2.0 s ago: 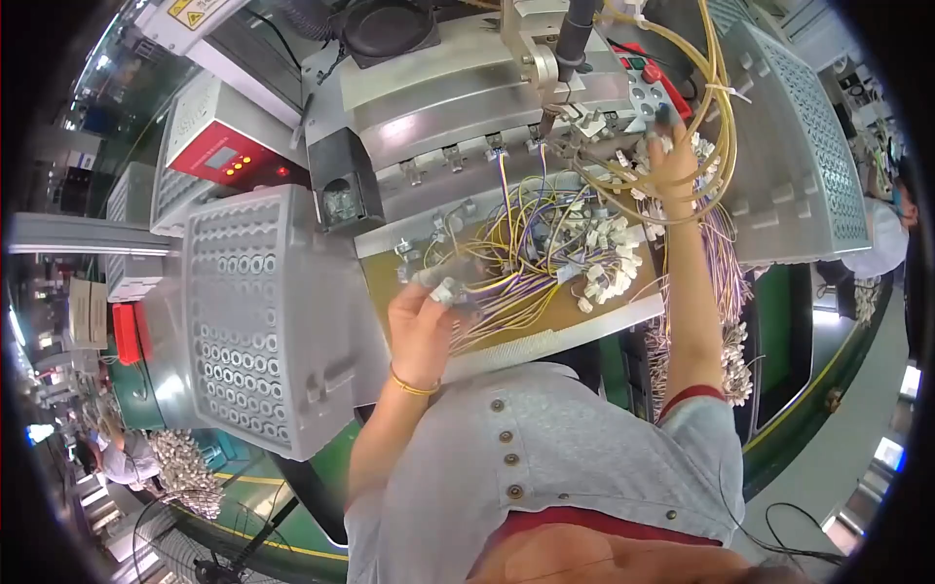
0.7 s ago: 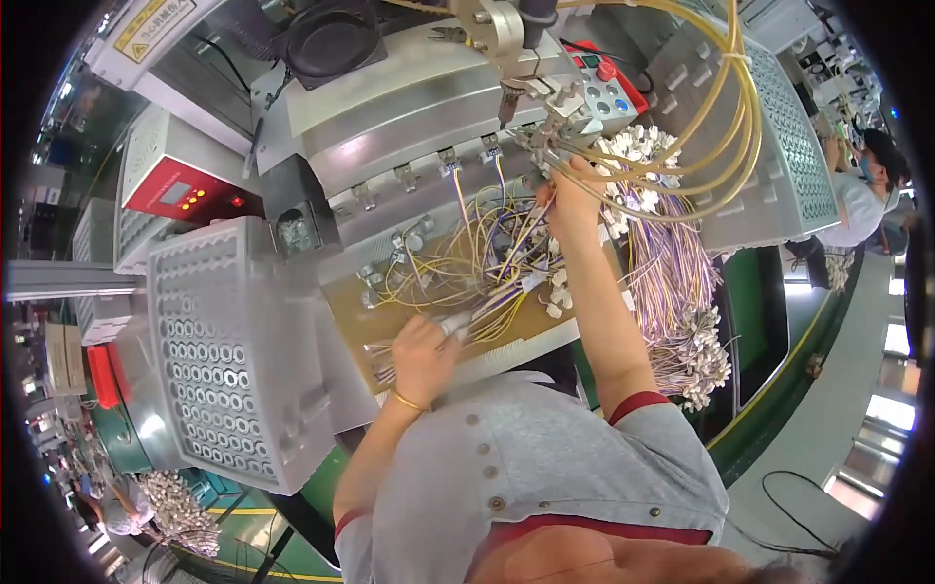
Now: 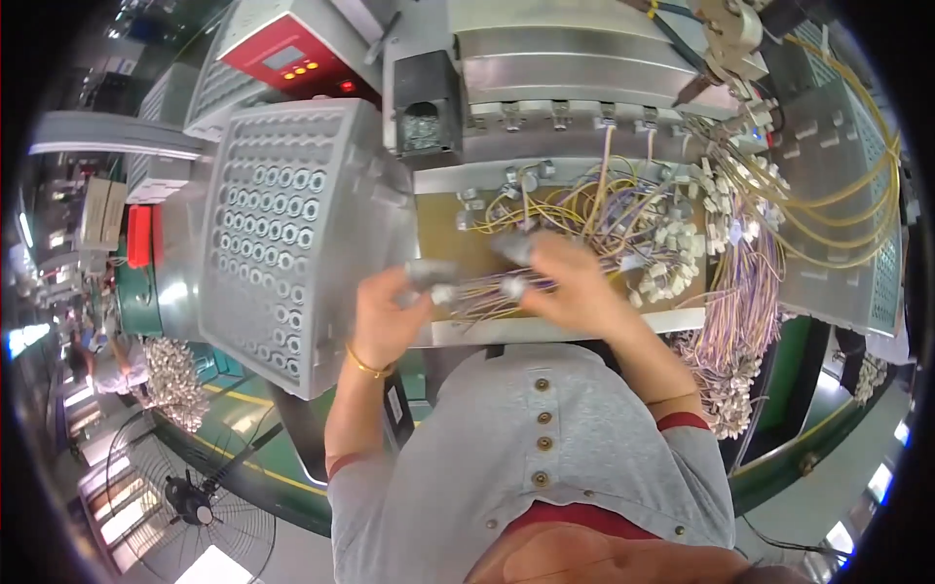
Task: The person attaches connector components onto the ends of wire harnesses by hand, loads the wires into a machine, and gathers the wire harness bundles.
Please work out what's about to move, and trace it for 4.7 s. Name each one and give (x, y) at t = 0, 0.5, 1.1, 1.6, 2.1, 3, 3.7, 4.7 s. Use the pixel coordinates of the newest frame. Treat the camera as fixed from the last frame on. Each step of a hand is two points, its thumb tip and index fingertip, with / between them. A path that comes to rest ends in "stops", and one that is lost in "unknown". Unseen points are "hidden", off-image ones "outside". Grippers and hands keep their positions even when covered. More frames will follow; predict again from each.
purple and yellow wire harness: (504, 277) (564, 266) (555, 268) (566, 275) (575, 276) (691, 224) hidden hidden
purple and yellow wire harness: hidden hidden hidden hidden hidden (577, 271) (498, 243) (523, 236)
small round metal connector: hidden (259, 185) (490, 264) (522, 268) (531, 265) (703, 190) hidden hidden
left hand: (453, 291)/(454, 270) (257, 186)/(240, 183) (484, 277)/(483, 243) (508, 289)/(503, 250) (518, 289)/(517, 250) (531, 275)/(549, 259) (417, 244)/(417, 227) (378, 241)/(376, 208)
right hand: (533, 271)/(532, 257) (529, 284)/(530, 281) (521, 266)/(526, 263) (538, 276)/(555, 273) (548, 283)/(568, 272) (723, 181)/(721, 183) (721, 177)/(719, 182) (483, 237)/(489, 232)

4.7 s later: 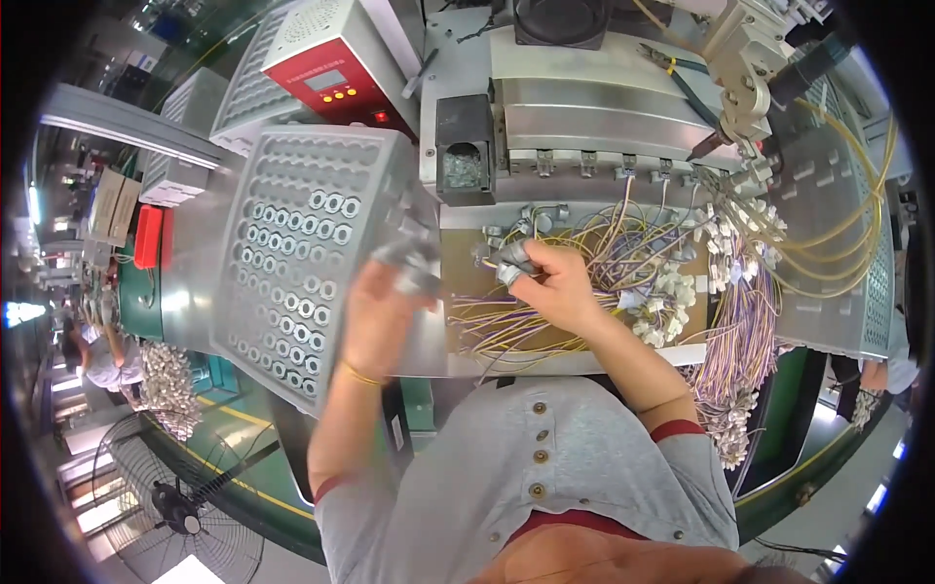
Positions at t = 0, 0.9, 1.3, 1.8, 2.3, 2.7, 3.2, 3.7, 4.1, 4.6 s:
purple and yellow wire harness: (548, 273) (545, 292) (558, 267) (545, 233) (545, 212) stops
purple and yellow wire harness: hidden hidden hidden (536, 313) (529, 293) (546, 290) (543, 299) (574, 278) (556, 283) (562, 297)
small round metal connector: (413, 263) (499, 286) (526, 230) (542, 175) stops
small round metal connector: hidden hidden hidden hidden hidden hidden hidden (309, 209) (453, 282) (514, 297)
left hand: (409, 272)/(408, 239) (489, 290)/(491, 269) (511, 296)/(510, 264) (503, 321)/(512, 315) (447, 293)/(458, 274) (452, 285)/(464, 262) (459, 304)/(473, 289) (308, 208)/(295, 195) (448, 287)/(446, 252) (497, 310)/(493, 271)
right hand: (507, 273)/(512, 269) (514, 299)/(518, 295) (538, 243)/(541, 247) (559, 190)/(552, 191) (736, 215)/(743, 208) (750, 182)/(760, 168) (640, 277)/(643, 248) (528, 273)/(518, 263) (515, 274)/(520, 272) (525, 296)/(538, 290)

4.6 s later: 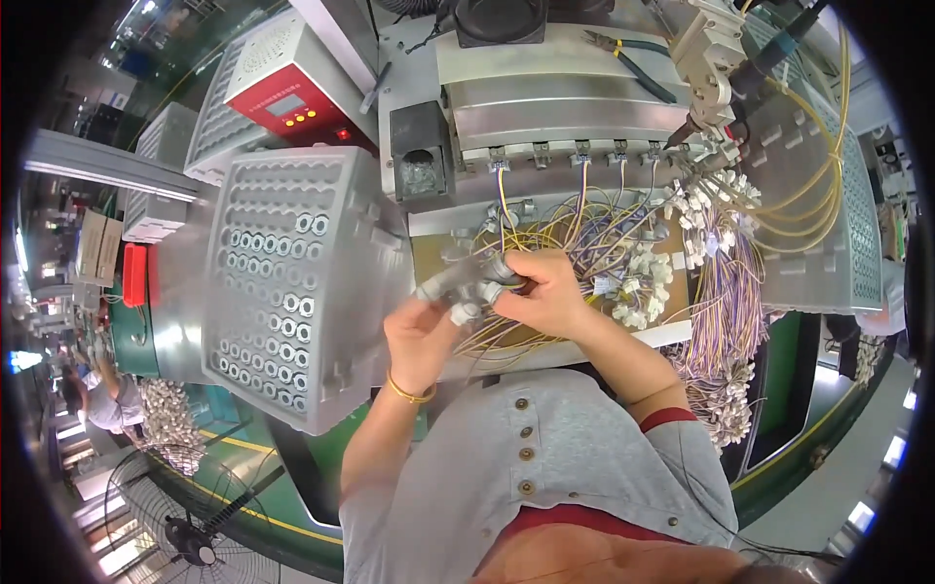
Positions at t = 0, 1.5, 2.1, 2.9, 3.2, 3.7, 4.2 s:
purple and yellow wire harness: (526, 285) (562, 246) (543, 215) (545, 201) stops
purple and yellow wire harness: hidden (500, 288) (485, 314) (459, 301) (529, 296) (534, 278) (538, 286)
small round metal connector: (476, 289) (553, 186) (536, 161) stops
small round metal connector: hidden hidden hidden hidden (350, 243) (398, 265) (487, 291)
left hand: (466, 306)/(458, 269) (442, 297)/(443, 278) (438, 339)/(438, 334) (429, 309)/(427, 289) (363, 256)/(354, 234) (396, 266)/(392, 238) (477, 309)/(472, 272)
right hand: (492, 289)/(504, 282) (558, 200)/(567, 211) (556, 176)/(550, 178) (479, 310)/(465, 288) (506, 298)/(497, 288) (508, 276)/(509, 274) (505, 292)/(519, 291)

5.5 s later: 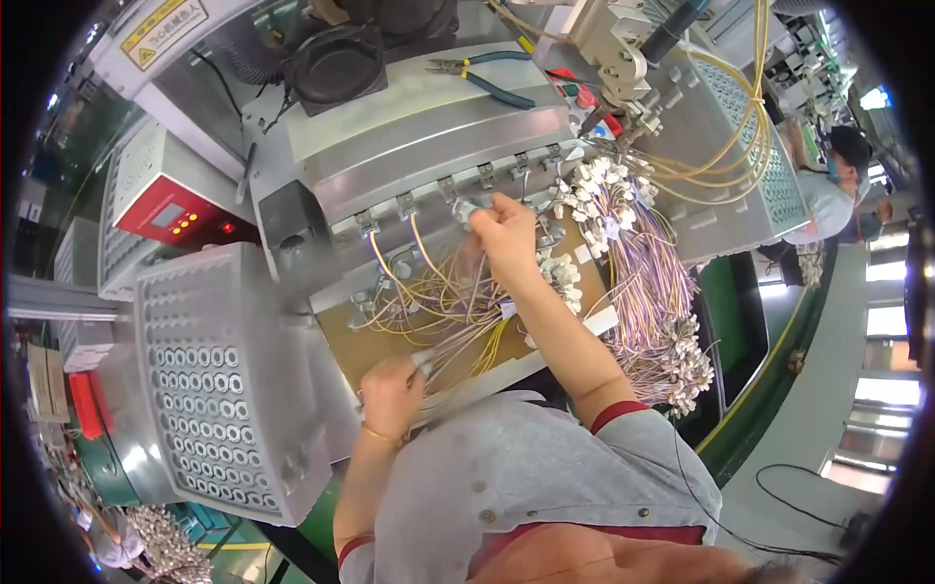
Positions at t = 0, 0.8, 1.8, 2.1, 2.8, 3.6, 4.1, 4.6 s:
purple and yellow wire harness: (479, 263) (459, 237) stops
purple and yellow wire harness: (460, 340) (386, 382) (439, 333) (438, 339) (459, 329) (495, 234) (490, 210) (490, 210)
purple and yellow wire harness: hidden hidden hidden hidden hidden (438, 353) (369, 372) (426, 351)
small round metal connector: (462, 209) (447, 197) stops
small round metal connector: hidden hidden (384, 353) (392, 356) (415, 336) (491, 185) stops
left hand: (420, 370)/(427, 357) (344, 386)/(335, 364) (389, 365)/(376, 330) (397, 368)/(382, 334) (404, 351)/(411, 323) (395, 386)/(402, 372) (330, 376)/(327, 356) (155, 359)/(142, 357)
right hand: (473, 214)/(479, 223) (401, 377)/(389, 370) (413, 342)/(419, 335) (417, 352)/(425, 342) (428, 331)/(424, 318) (502, 188)/(499, 198) (409, 373)/(399, 366) (415, 359)/(412, 353)

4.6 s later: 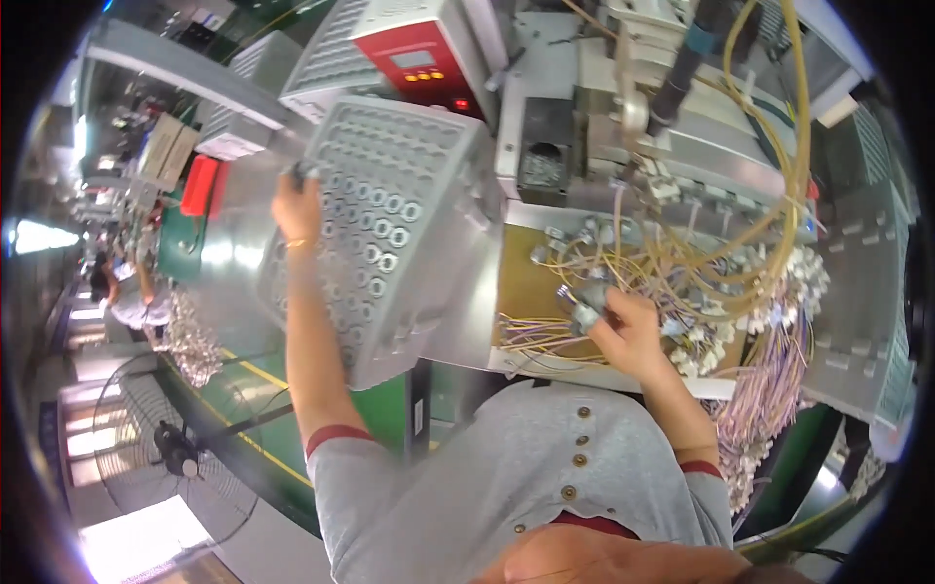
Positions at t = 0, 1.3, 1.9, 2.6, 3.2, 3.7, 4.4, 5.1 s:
purple and yellow wire harness: (614, 314) (639, 325) (653, 320) (733, 275) (744, 239) stops
purple and yellow wire harness: hidden hidden hidden (631, 331) (566, 313) (601, 336) (620, 318) (625, 321)
small round metal connector: (305, 174) (600, 314) (620, 301) (755, 232) (749, 214) stops
small round metal connector: hidden hidden hidden hidden hidden (317, 185) (557, 296) (588, 295)
left hand: (316, 177)/(302, 168) (574, 331)/(584, 292) (586, 300)/(598, 277) (591, 343)/(600, 330) (502, 313)/(511, 289) (325, 187)/(309, 183) (556, 310)/(558, 270) (575, 298)/(585, 278)
right hand: (586, 316)/(587, 309) (600, 326)/(615, 323) (607, 317)/(613, 312) (752, 236)/(747, 240) (676, 301)/(678, 289) (580, 334)/(593, 335) (588, 310)/(590, 302) (603, 316)/(605, 307)

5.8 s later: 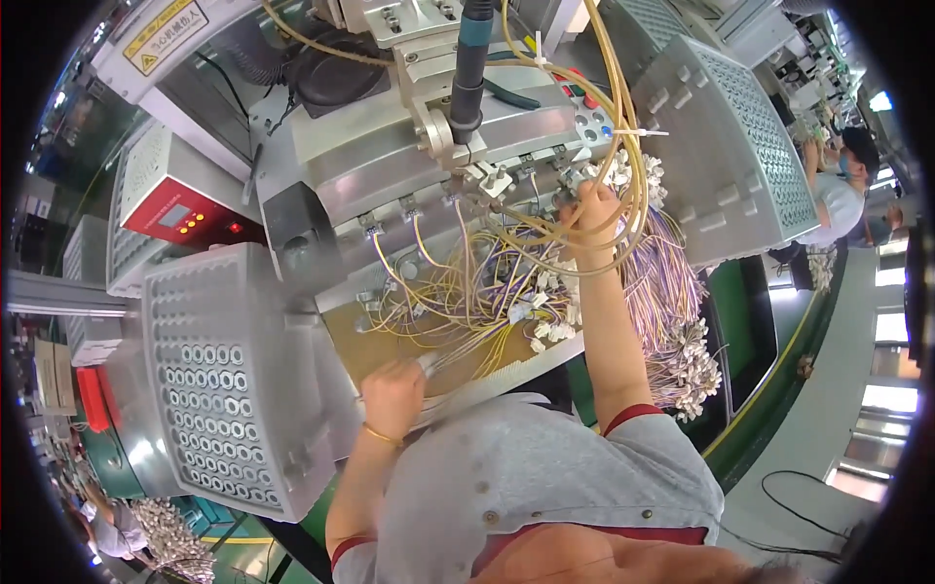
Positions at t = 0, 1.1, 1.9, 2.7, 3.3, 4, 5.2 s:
purple and yellow wire harness: (465, 346) (435, 316) (435, 339) (419, 347) (416, 280) (395, 257) (395, 257)
purple and yellow wire harness: hidden hidden hidden hidden (459, 349) (395, 366) (420, 336)
small round metal connector: hidden (206, 346) (373, 360) (364, 346) (390, 237) (380, 225) (380, 225)
left hand: (421, 373)/(429, 359) (224, 351)/(208, 343) (373, 373)/(358, 340) (354, 358)/(358, 337) (432, 371)/(438, 359) (347, 388)/(347, 370) (239, 365)/(222, 341)
right hand: (579, 178)/(576, 186) (414, 329)/(398, 318) (400, 350)/(406, 343) (390, 357)/(384, 337) (401, 239)/(420, 251) (398, 290)/(404, 277) (389, 346)/(380, 339)

